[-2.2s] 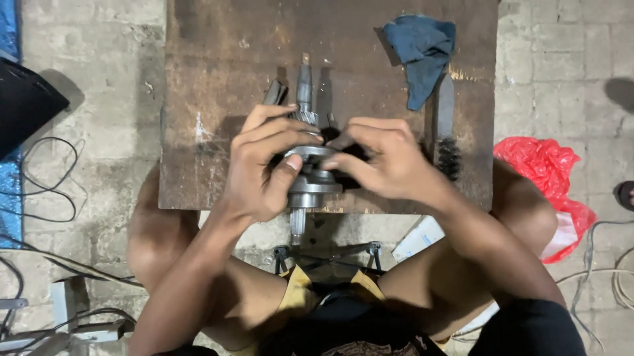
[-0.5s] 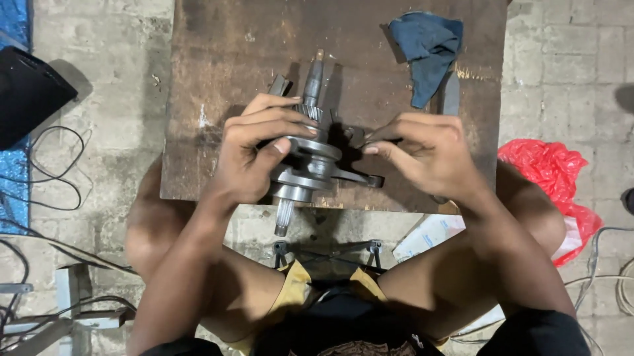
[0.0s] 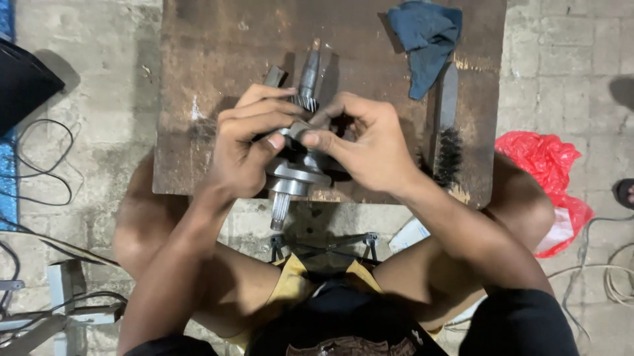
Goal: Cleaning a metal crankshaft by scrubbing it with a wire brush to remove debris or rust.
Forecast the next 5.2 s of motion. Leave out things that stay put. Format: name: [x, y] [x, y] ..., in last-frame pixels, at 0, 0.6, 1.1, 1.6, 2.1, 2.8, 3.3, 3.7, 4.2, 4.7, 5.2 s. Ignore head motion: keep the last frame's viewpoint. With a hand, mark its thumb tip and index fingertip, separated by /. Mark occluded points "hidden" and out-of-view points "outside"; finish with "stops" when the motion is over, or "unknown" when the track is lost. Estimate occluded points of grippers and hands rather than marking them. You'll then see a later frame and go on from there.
metal crankshaft with connecting rod: [297, 158] [298, 155] [298, 153] [297, 153] [303, 155] [305, 158] [287, 147] [287, 149] [297, 156] [299, 153] [301, 149]
wire brush with gray handle: [448, 124] [448, 124] [448, 124] [448, 124] [448, 124] [448, 124] [452, 131] [452, 140] [432, 140] [368, 172] [397, 177]
small gray sandpaper piece: [298, 132] [333, 141] [296, 126] [322, 136] [321, 132] [381, 109] stops
left hand: [287, 142]/[304, 130] [283, 151]/[309, 133] [289, 148]/[304, 131] [286, 142]/[310, 133] [297, 149]/[312, 134] [288, 156]/[318, 136] [261, 121]/[294, 121] [265, 131]/[299, 127] [280, 141]/[295, 129] [260, 102]/[297, 132] [257, 99]/[294, 127]
right hand: [306, 141]/[313, 131] [335, 149]/[345, 148] [304, 134]/[319, 129] [323, 144]/[335, 136] [325, 141]/[337, 136] [414, 97]/[414, 64] [494, 128]/[451, 114] [472, 140]/[461, 114] [429, 165]/[457, 137] [374, 190]/[369, 162] [390, 191]/[401, 164]

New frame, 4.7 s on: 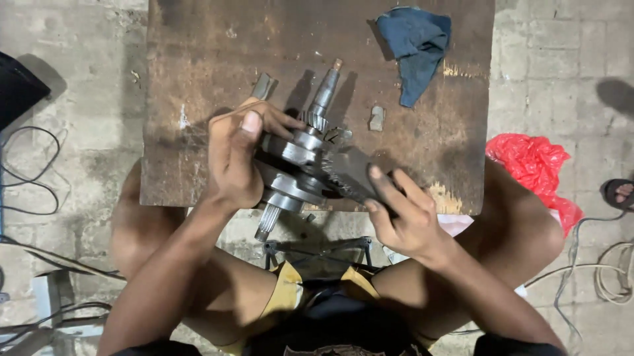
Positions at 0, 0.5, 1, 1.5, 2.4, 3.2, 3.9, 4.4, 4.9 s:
metal crankshaft with connecting rod: [294, 166] [296, 162] [305, 164] [307, 167] [296, 170] [292, 169] [290, 165] [288, 166] [290, 160]
wire brush with gray handle: [365, 184] [393, 188] [391, 176] [356, 205] [352, 233] [413, 99] stops
small gray sandpaper piece: [376, 119] [376, 119] [376, 119] [376, 119] [376, 119] [376, 119] [316, 184] hidden hidden
left hand: [254, 117]/[292, 145] [251, 115]/[290, 140] [264, 133]/[294, 137] [308, 144]/[314, 136] [291, 151]/[299, 136] [279, 162]/[296, 143] [274, 148]/[295, 138] [280, 157]/[292, 140] [270, 146]/[286, 138]
right hand: [371, 200]/[366, 172] [387, 200]/[397, 173] [385, 186]/[406, 149] [347, 224]/[366, 193] [350, 246]/[367, 213] [376, 131]/[375, 116] [322, 194]/[331, 186] [297, 203]/[312, 173] [323, 203]/[324, 196]

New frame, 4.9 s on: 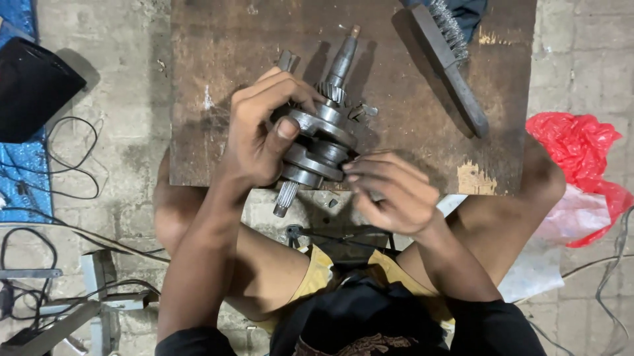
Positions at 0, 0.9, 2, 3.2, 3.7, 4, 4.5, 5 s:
metal crankshaft with connecting rod: [315, 142] [317, 144] [313, 141] [311, 146] [307, 141] [302, 136] [301, 142] [295, 142]
small gray sandpaper piece: hidden [338, 180] [336, 176] [339, 179] [327, 167] [316, 173] [319, 185] [316, 186]
left hand: [293, 128]/[311, 119] [307, 131]/[315, 116] [292, 126]/[302, 115] [269, 124]/[305, 115] [246, 104]/[300, 113] [240, 99]/[296, 109] stops
right hand: [351, 188]/[351, 180] [341, 179]/[349, 173] [337, 172]/[346, 167] [328, 183]/[334, 125] [321, 179]/[328, 119] [311, 181]/[325, 117] [317, 183]/[327, 121] [317, 176]/[329, 117]

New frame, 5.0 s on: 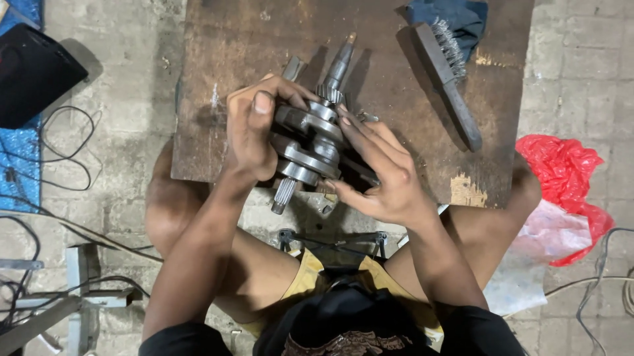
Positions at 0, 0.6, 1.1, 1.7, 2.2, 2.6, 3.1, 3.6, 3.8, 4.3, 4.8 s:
metal crankshaft with connecting rod: [308, 141] [313, 136] [317, 129] [321, 117] [320, 118] [320, 114] [321, 116] [323, 115] [326, 114] stops
small gray sandpaper piece: [326, 184] [323, 176] [334, 168] [343, 132] [344, 142] [342, 149] [330, 157] [318, 165] [313, 159] [318, 164] [342, 173]
left hand: [265, 97]/[307, 114] [273, 96]/[307, 112] [276, 86]/[310, 110] [280, 66]/[307, 93] [288, 70]/[319, 88] [287, 52]/[305, 84] [286, 55]/[303, 84] [279, 53]/[305, 86] [281, 55]/[304, 82] [285, 53]/[302, 89] [288, 57]/[311, 89]
right hand: [323, 177]/[340, 121] [323, 169]/[346, 121] [329, 162]/[347, 119] [345, 139]/[358, 106] [342, 151]/[347, 128] [345, 152]/[349, 121] [373, 131]/[369, 124] [325, 167]/[320, 156] [325, 171]/[316, 154] [326, 178]/[313, 168] [347, 193]/[348, 182]

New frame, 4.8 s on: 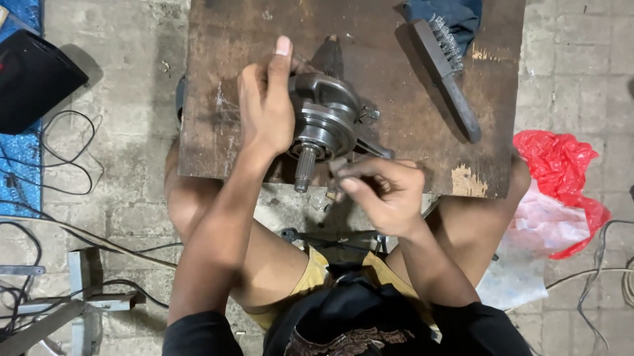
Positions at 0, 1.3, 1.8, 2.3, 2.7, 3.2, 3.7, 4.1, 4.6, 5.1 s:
metal crankshaft with connecting rod: [323, 109] [319, 142] [318, 143] [320, 143] [323, 141] stops
small gray sandpaper piece: [339, 166] [347, 196] [347, 191] [345, 184] [350, 192] [346, 179] [353, 190] [348, 186] [342, 183] [348, 187]
left hand: [282, 50]/[305, 84] [318, 199]/[317, 106] [329, 198]/[318, 109] [325, 198]/[321, 109] [329, 195]/[322, 109] [335, 199]/[321, 105] [331, 191]/[326, 105] stops
right hand: [345, 186]/[345, 175] [353, 196]/[351, 185] [350, 194]/[349, 186] [348, 192]/[347, 184] [356, 195]/[358, 185] [348, 189]/[347, 181] [355, 197]/[355, 185] [351, 191]/[351, 182] [349, 188]/[346, 179] [349, 190]/[350, 185]

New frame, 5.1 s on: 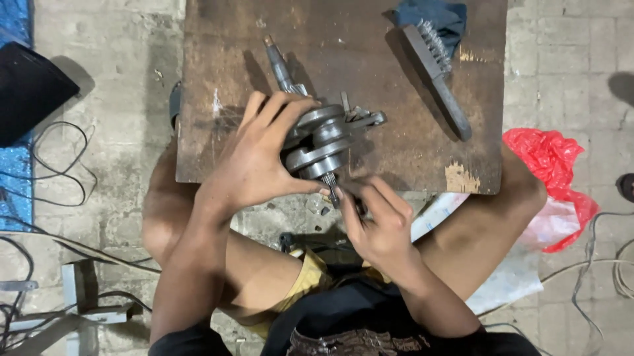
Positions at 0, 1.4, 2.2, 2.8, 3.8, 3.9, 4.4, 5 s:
metal crankshaft with connecting rod: [315, 141] [341, 130] [343, 131] [344, 127] [340, 127] [342, 128] stops
small gray sandpaper piece: [340, 188] [367, 186] [364, 174] [369, 172] [385, 184] [386, 181] [376, 177] [379, 168]
left hand: [321, 193]/[316, 105] [353, 180]/[340, 83] [342, 183]/[350, 86] [345, 187]/[351, 86] [346, 185]/[352, 84] stops
right hand: [341, 191]/[341, 186] [372, 193]/[370, 181] [372, 180]/[376, 178] [375, 183]/[374, 176] [387, 197]/[385, 182] [387, 190]/[391, 171] [380, 185]/[385, 169] [379, 175]/[386, 176]

